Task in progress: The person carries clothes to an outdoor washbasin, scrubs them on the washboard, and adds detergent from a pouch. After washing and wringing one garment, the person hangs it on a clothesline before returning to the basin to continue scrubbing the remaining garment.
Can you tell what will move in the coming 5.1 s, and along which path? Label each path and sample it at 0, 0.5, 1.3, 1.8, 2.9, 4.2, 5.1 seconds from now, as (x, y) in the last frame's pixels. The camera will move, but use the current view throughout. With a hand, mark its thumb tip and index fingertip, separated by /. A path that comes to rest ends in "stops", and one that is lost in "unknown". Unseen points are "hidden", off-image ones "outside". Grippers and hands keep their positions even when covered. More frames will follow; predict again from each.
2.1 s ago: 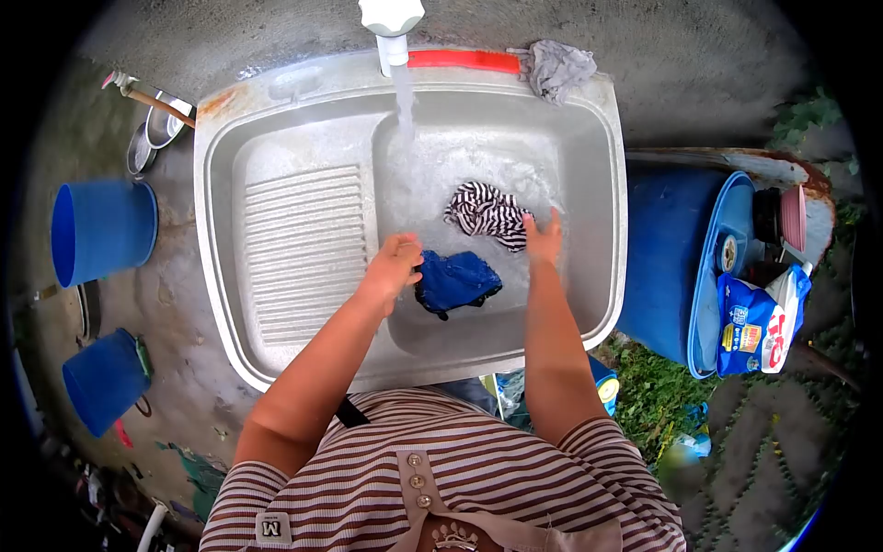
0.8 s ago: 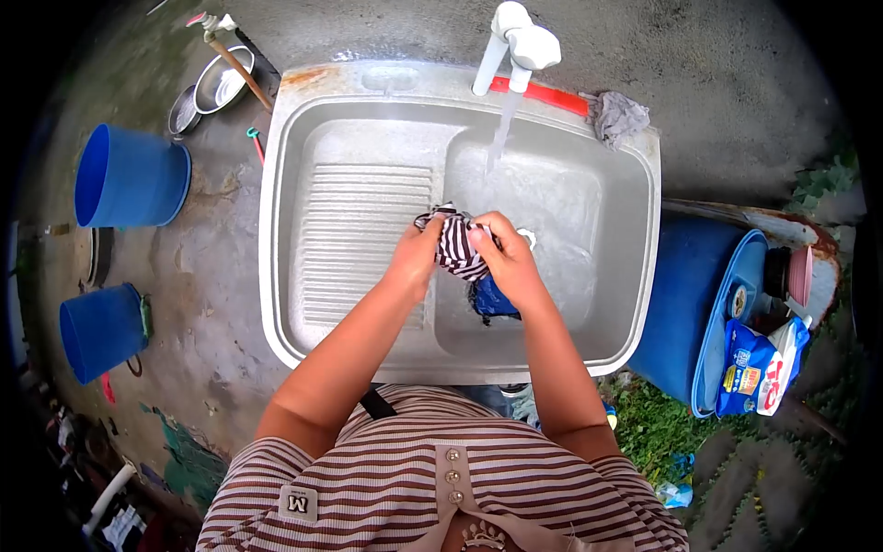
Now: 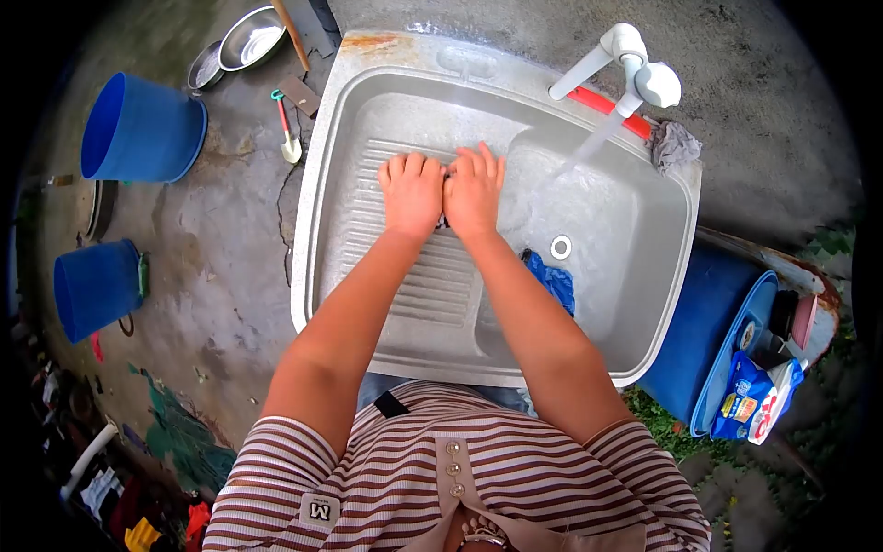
dark and white striped garment: (443, 193) (449, 186) (442, 264) (447, 247) (451, 241) (452, 242) (572, 215)
left hand: (438, 174)/(434, 171) (441, 158)/(438, 158) (442, 269)/(439, 266) (444, 243)/(439, 243) (446, 238)/(443, 235) (456, 259)/(443, 251) (504, 205)/(483, 175)
right hand: (455, 174)/(455, 162) (458, 164)/(455, 162) (446, 268)/(446, 258) (450, 251)/(452, 242) (455, 242)/(454, 236) (453, 203)/(444, 213) (618, 252)/(625, 248)

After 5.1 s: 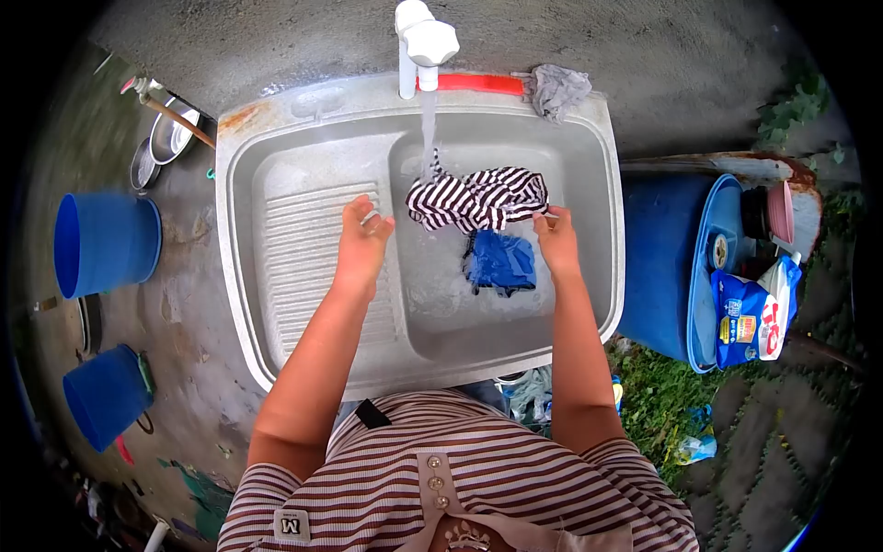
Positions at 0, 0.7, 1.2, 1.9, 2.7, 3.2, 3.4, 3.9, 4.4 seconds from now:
dark and white striped garment: (477, 199) (475, 204) (351, 263) (334, 250) (345, 298) (341, 291) (344, 289) (352, 284) (359, 256)
left hand: (384, 218)/(363, 197) (398, 261)/(402, 258) (330, 226)/(325, 232) (342, 238)/(334, 230) (362, 314)/(357, 308) (362, 300)/(356, 293) (355, 256)/(351, 253) (365, 286)/(361, 284) (352, 248)/(346, 240)
right hand: (536, 217)/(545, 211) (492, 215)/(504, 199) (358, 220)/(356, 200) (352, 235)/(350, 227) (368, 315)/(367, 311) (368, 301)/(365, 290) (360, 257)/(355, 243) (372, 291)/(369, 282) (415, 81)/(384, 25)

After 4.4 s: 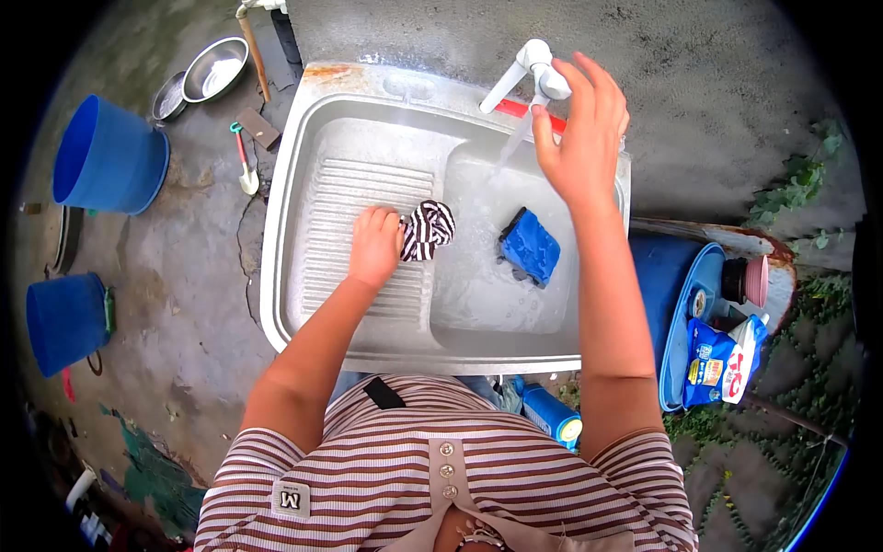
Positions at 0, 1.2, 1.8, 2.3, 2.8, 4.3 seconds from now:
dark and white striped garment: (421, 230) (516, 303) stops
blue and black garment: (528, 247) (482, 266) (395, 229) (383, 212) (385, 249) (392, 234)
left hand: (400, 226)/(397, 217) (425, 287)/(427, 276) (378, 208)/(374, 208) (375, 191)/(372, 180) (382, 245)/(381, 236) (390, 224)/(385, 218)
right hand: (553, 106)/(562, 63) (492, 265)/(500, 250) (405, 206)/(410, 185) (386, 185)/(389, 174) (390, 244)/(384, 219) (396, 229)/(396, 204)

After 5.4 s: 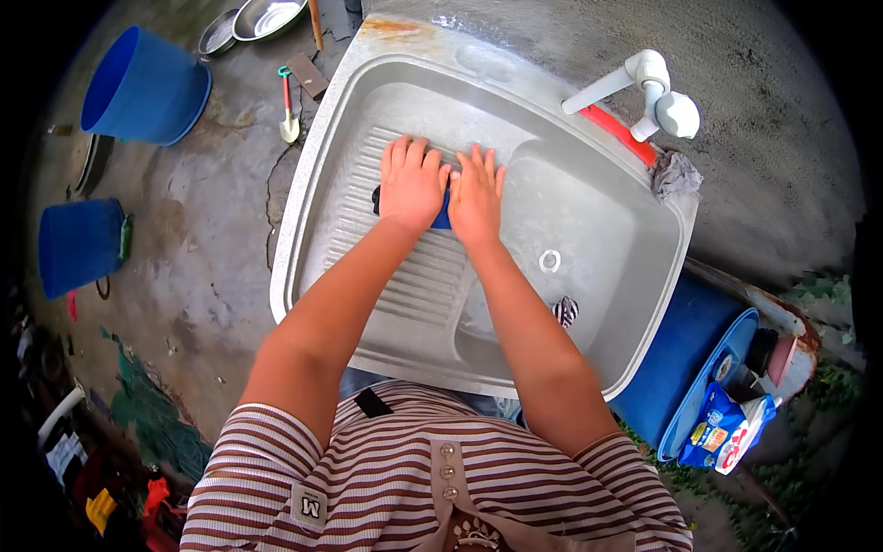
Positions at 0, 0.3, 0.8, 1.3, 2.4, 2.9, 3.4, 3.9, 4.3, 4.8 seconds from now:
blue and black garment: (430, 207) (431, 262) (464, 267) (438, 243) (476, 236) (408, 237) (406, 230) stops
blue and white detergent pouch: (726, 429) (726, 429) (726, 429) (726, 429) (726, 429) (726, 429) (726, 429) (726, 429) (731, 430) (743, 448)
small white screw cap: (778, 402) (778, 402) (778, 402) (778, 402) (778, 402) (778, 402) (778, 402) (778, 402) (776, 405) (801, 386)
left hand: (446, 169)/(439, 154) (421, 281)/(418, 246) (453, 298)/(437, 270) (362, 254)/(370, 234) (377, 205)/(389, 180) (318, 302)/(321, 278) (397, 322)/(404, 307) (434, 339)/(439, 323) (425, 352)/(427, 335) (562, 372)/(572, 357)
right hand: (454, 175)/(462, 154) (438, 281)/(443, 253) (496, 218)/(466, 239) (495, 294)/(485, 281) (584, 316)/(588, 282) (483, 394)/(482, 366) (636, 430)/(643, 422) (701, 452)/(696, 462) (724, 440)/(722, 435) (723, 469)/(729, 464)

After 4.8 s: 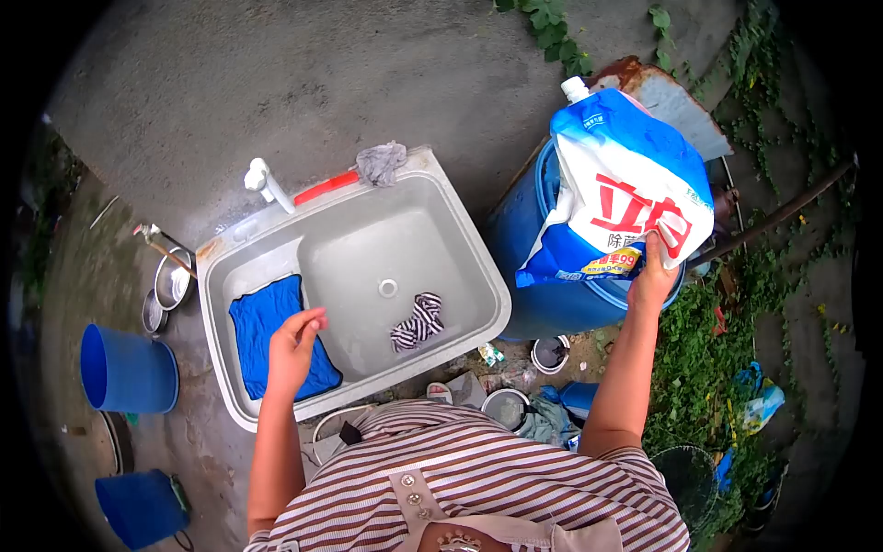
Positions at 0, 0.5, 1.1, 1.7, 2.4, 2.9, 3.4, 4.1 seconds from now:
blue and white detergent pouch: (624, 193) (392, 300) (321, 333) (310, 342) (319, 337) (317, 340) (319, 338) (329, 339)
small white screw cap: (574, 90) (291, 297) (260, 355) (255, 350) (294, 363) (300, 358) (296, 349) (303, 354)
left hand: (314, 322)/(320, 312) (280, 321)/(279, 293) (252, 340)/(263, 366) (249, 355)/(258, 346) (283, 360)/(308, 352) (291, 354)/(311, 342) (285, 348)/(303, 336) (290, 350)/(312, 342)
right hand: (652, 232)/(657, 221) (440, 310)/(437, 295) (383, 337)/(359, 329) (370, 342)/(349, 340) (349, 338)/(340, 336) (331, 342)/(328, 336) (337, 342)/(336, 333) (345, 341)/(347, 333)

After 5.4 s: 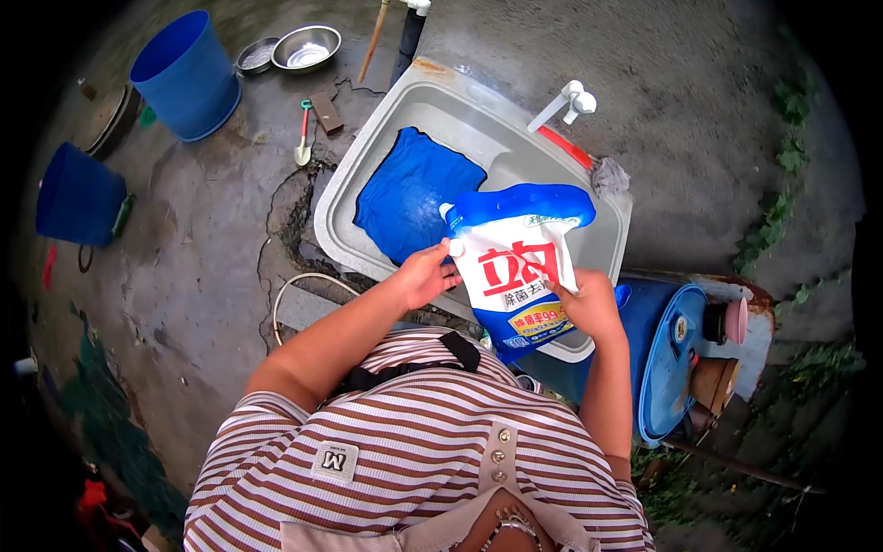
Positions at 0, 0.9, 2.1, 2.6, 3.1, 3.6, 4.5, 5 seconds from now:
blue and white detergent pouch: (519, 264) (538, 268) (581, 292) (612, 325) (725, 377) (699, 379) stops
small white screw cap: (455, 248) hidden (505, 196) (549, 215) (759, 310) (740, 346) stops
left hand: (450, 238)/(468, 245) (467, 240)/(480, 246) (513, 204)/(522, 193) (573, 226)/(581, 201) (531, 239)/(529, 229) (383, 243)/(389, 236) (389, 251)/(397, 231) (407, 254)/(406, 227)
right hand: (551, 286)/(551, 276) (568, 309)/(568, 295) (605, 347)/(605, 330) (619, 380)/(625, 371) (715, 404)/(718, 402) (697, 416)/(699, 429) (475, 174)/(482, 169) (402, 211)/(410, 207)

